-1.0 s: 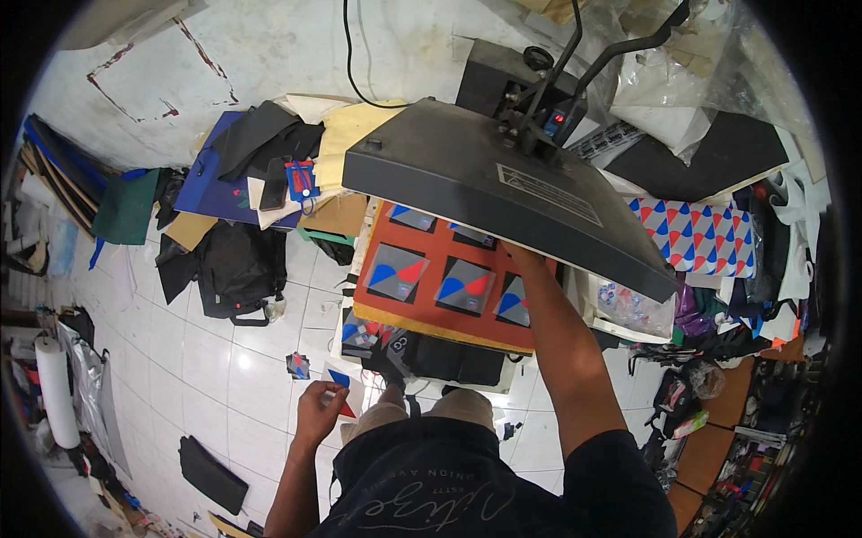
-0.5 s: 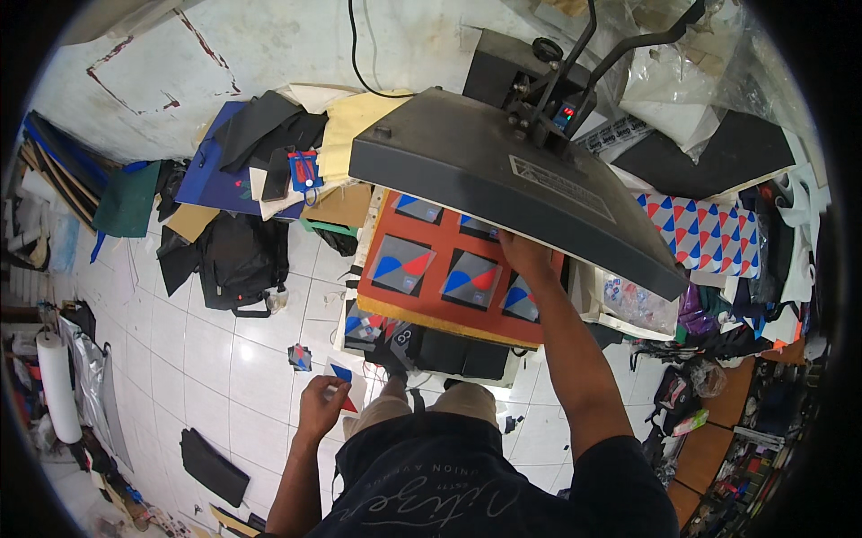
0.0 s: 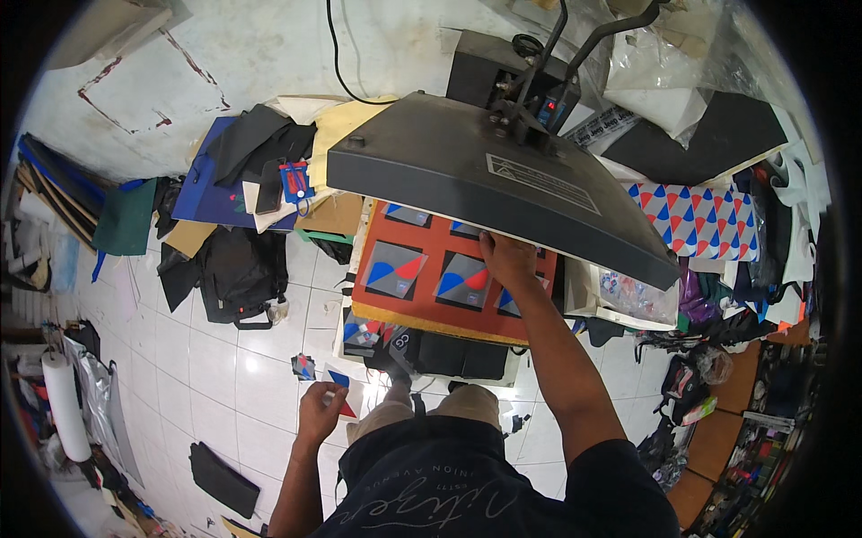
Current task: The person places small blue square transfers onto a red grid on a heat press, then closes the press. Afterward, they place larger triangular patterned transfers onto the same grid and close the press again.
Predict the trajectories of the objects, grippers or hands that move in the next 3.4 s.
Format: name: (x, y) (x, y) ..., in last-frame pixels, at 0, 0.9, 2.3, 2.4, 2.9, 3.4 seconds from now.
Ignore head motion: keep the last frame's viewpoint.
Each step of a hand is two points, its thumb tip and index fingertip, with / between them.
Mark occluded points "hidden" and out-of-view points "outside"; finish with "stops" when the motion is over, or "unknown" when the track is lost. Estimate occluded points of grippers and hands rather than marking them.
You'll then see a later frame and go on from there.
grey transfer sheet with red and blue triangles: (345, 394) (345, 396) (343, 397) (343, 397) (344, 398) (386, 381)
left hand: (343, 391)/(339, 391) (343, 393)/(338, 393) (344, 394)/(339, 393) (344, 394)/(338, 392) (342, 395)/(337, 394) (375, 382)/(368, 365)
right hand: (484, 234)/(491, 224) (491, 232)/(500, 219) (475, 219)/(489, 208) (476, 220)/(488, 209) (511, 226)/(522, 213) (476, 310)/(483, 303)

